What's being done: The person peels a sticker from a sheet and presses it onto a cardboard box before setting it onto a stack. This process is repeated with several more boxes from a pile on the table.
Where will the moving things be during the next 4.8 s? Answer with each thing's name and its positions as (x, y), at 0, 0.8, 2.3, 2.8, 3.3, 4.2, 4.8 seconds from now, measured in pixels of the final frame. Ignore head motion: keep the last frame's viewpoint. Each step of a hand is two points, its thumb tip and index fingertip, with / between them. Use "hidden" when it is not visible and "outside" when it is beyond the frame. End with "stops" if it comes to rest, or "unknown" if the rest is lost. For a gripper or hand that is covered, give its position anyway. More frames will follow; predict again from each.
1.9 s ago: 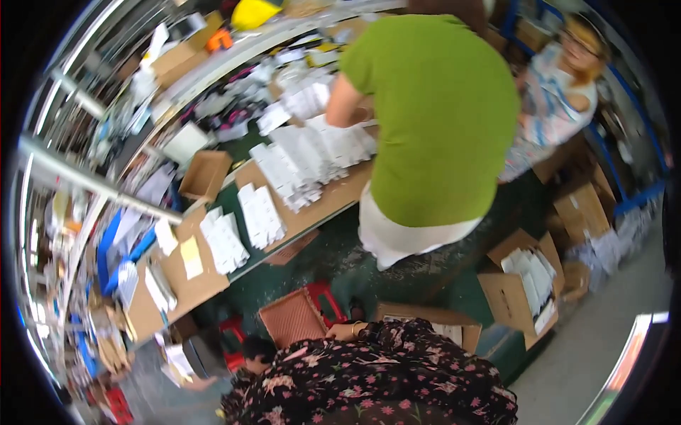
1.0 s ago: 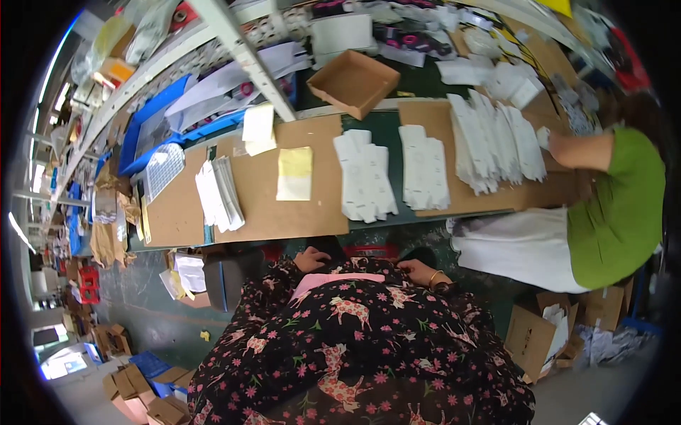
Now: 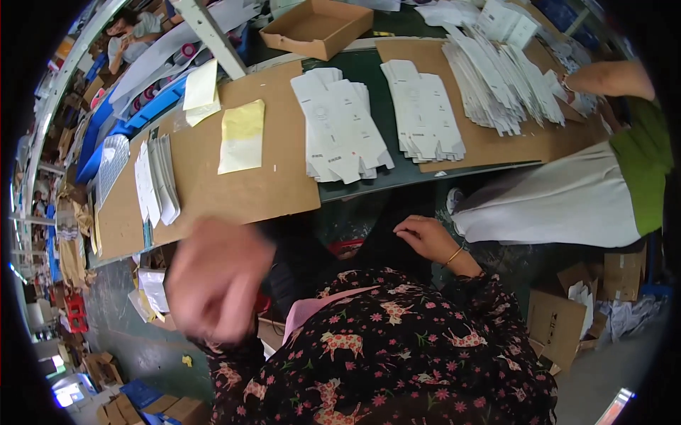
stack of flat white boxes: (340, 127) (340, 127) (339, 131) (346, 113) stops
flat white box: (338, 125) (338, 125) (340, 127) (342, 111) stops
left hand: (265, 243)/(252, 225) (255, 409)/(230, 420) (345, 170)/(316, 128) (436, 173)/(435, 154) (389, 143)/(390, 144) (382, 151)/(374, 138) (377, 116)/(367, 112)
right hand: (401, 235)/(398, 230) (434, 157)/(435, 149) (361, 151)/(370, 123) (367, 100)/(374, 87) (372, 86)/(370, 79) (338, 106)/(342, 97) (337, 108)/(342, 107)

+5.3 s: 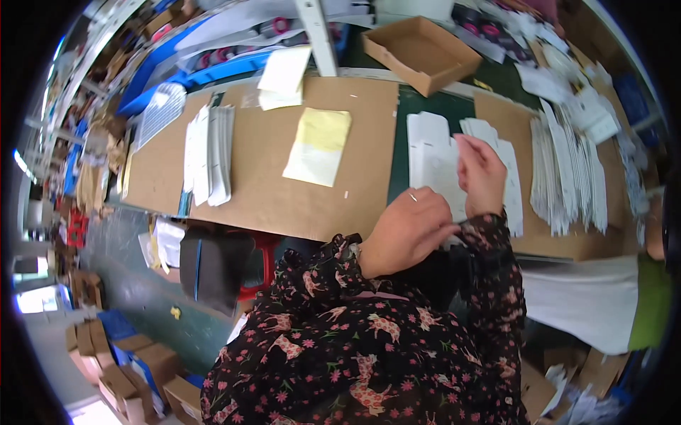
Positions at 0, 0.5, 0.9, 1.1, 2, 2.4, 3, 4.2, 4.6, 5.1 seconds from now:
yellow sticker sheet: (318, 147) (324, 142) (335, 139) (379, 168) (423, 218) (424, 212) (417, 210) (426, 211) (417, 212) (410, 215)
left hand: (451, 231)/(441, 220) (321, 157)/(287, 136) (341, 160)/(319, 138) (381, 192)/(366, 162) (405, 222)/(400, 215) (408, 226)/(401, 220) (409, 231)/(404, 219) (421, 228)/(412, 224) (408, 212)/(403, 207) (398, 212)/(398, 203)
right hand: (457, 142)/(452, 141) (428, 207)/(427, 200) (425, 209)/(424, 198) (424, 208)/(429, 186) (444, 232)/(449, 226) (434, 239)/(436, 229) (427, 237)/(430, 231) (434, 237)/(437, 233) (430, 225)/(433, 222) (482, 205)/(480, 201)

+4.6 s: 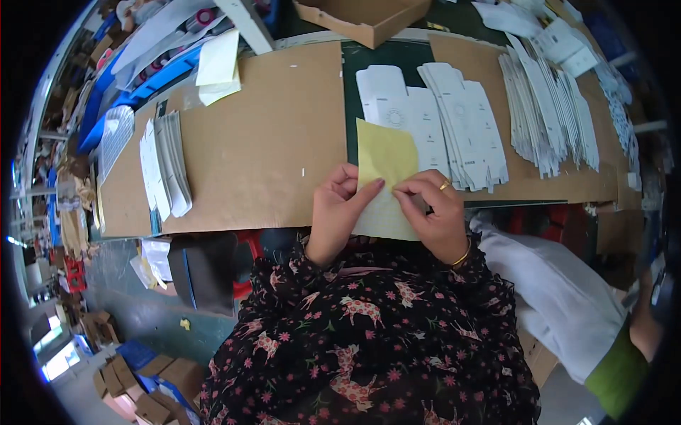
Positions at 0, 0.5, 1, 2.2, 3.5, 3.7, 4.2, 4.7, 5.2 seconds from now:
yellow sticker sheet: (387, 181) (380, 185) (395, 205) (358, 152) (356, 151) (356, 149) (334, 144) (352, 149) (391, 170)
stack of flat white boxes: (402, 117) (402, 117) (411, 143) (398, 174) stops
flat white box: (402, 117) (402, 117) (410, 145) (399, 168) (399, 169) (401, 168) (391, 156) (477, 130) (477, 130)
left hand: (378, 182)/(372, 177) (366, 184)/(365, 174) (378, 205)/(372, 170) (382, 182)/(361, 177) (379, 184)/(364, 180) (379, 183)/(365, 179) (362, 168)/(363, 170) (350, 174)/(348, 150) (376, 204)/(376, 178)
right hand: (404, 193)/(407, 189) (461, 162)/(458, 156) (441, 184)/(437, 178) (386, 125)/(389, 122) (375, 130)/(379, 127) (373, 124)/(373, 117) (427, 164)/(435, 145) (473, 158)/(478, 135) (420, 190)/(443, 151)

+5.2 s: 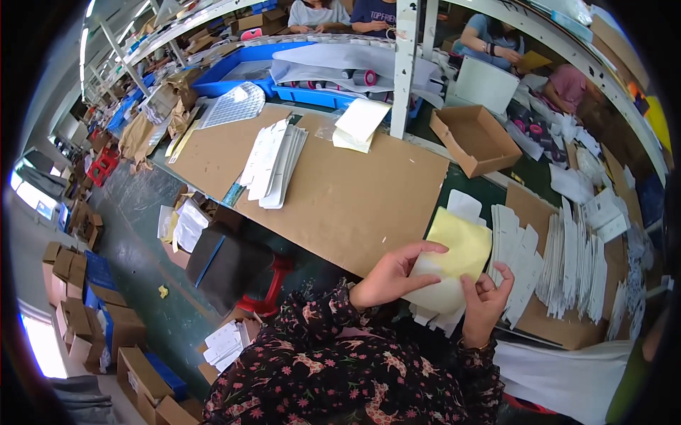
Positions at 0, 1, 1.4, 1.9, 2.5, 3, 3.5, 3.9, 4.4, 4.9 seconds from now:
yellow sticker sheet: (452, 258) (436, 268) (440, 260) (422, 276) (440, 294) (440, 294) (438, 297) (444, 290) (441, 287) (436, 254)
flat white box: (458, 263) (458, 263) (458, 263) (458, 263) (452, 257) (451, 259) (449, 263) (456, 257) (456, 255) (507, 272)
left hand: (434, 275)/(444, 257) (433, 276)/(442, 254) (431, 266)/(441, 256) (408, 263)/(428, 260) (426, 284)/(432, 285) (428, 285)/(432, 284) (426, 285)/(432, 285) (429, 279)/(433, 278) (424, 277)/(430, 282) (414, 251)/(420, 252)
right hand: (463, 282)/(489, 262) (448, 279)/(451, 269) (450, 275)/(454, 270) (488, 247)/(489, 247) (450, 237)/(451, 238) (449, 240)/(451, 240) (445, 239)/(449, 239) (471, 236)/(473, 228) (465, 301)/(472, 296) (529, 301)/(537, 295)

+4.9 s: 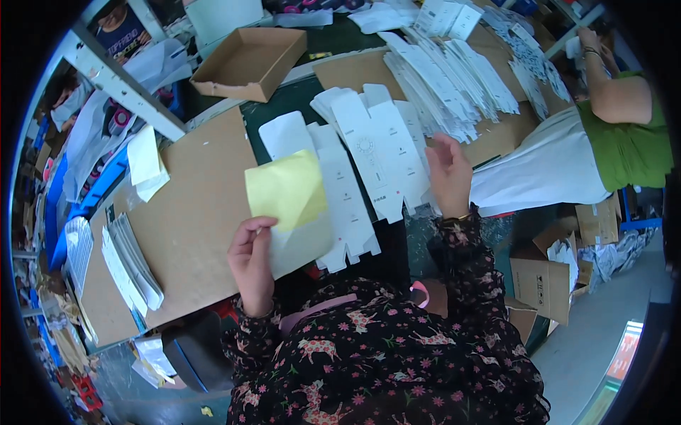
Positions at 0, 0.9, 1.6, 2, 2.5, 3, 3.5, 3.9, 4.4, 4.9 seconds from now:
yellow sticker sheet: (289, 210) (253, 213) (264, 189) (289, 186) (241, 216) (234, 216) (232, 212) (228, 217) stops
flat white box: (431, 76) (431, 76) (431, 76) (431, 76) (430, 78) (434, 98) (420, 102) (443, 94) (437, 96) (444, 93)
left hand: (269, 230)/(275, 224) (228, 227)/(235, 223) (240, 205)/(244, 195) (264, 210)/(262, 191) (221, 235)/(220, 218) (216, 232)/(214, 216) (214, 232)/(213, 216) stops
right hand: (427, 154)/(430, 141) (429, 119)/(419, 90) (427, 118)/(429, 90) (407, 155)/(409, 139) (449, 123)/(452, 108) (462, 147)/(462, 133) (474, 173)/(479, 166) (472, 167)/(472, 168) stops

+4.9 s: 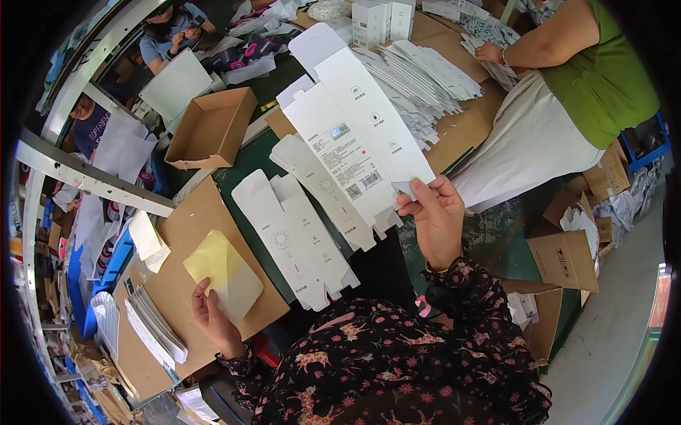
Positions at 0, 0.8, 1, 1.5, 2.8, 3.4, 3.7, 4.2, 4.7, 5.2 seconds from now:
yellow sticker sheet: (223, 276) (222, 274) (221, 279) (220, 278) (227, 273) (225, 276) (223, 282) (224, 279) (224, 277) (238, 267)
flat white box: (330, 189) (330, 189) (330, 189) (330, 189) (339, 178) (397, 169) (391, 172) (391, 171) (343, 182) (350, 171)
flat white box: (354, 123) (394, 88) (367, 93) (374, 92) (363, 92) stops
left hand: (211, 293)/(208, 280) (209, 293)/(205, 280) (209, 297)/(205, 284) (208, 296)/(204, 283) (212, 291)/(209, 278) (211, 294)/(208, 282) (210, 299)/(205, 287) (210, 297)/(205, 285) (211, 296)/(207, 283) (224, 297)/(213, 281)
right hand: (419, 182)/(422, 184) (449, 141)/(454, 136) (423, 135)/(424, 128) (419, 127)/(417, 118) (401, 206)/(398, 201) (382, 216)/(371, 223) (370, 223)/(365, 231) (369, 226)/(365, 233) (400, 202)/(389, 205) (389, 200)/(391, 193)

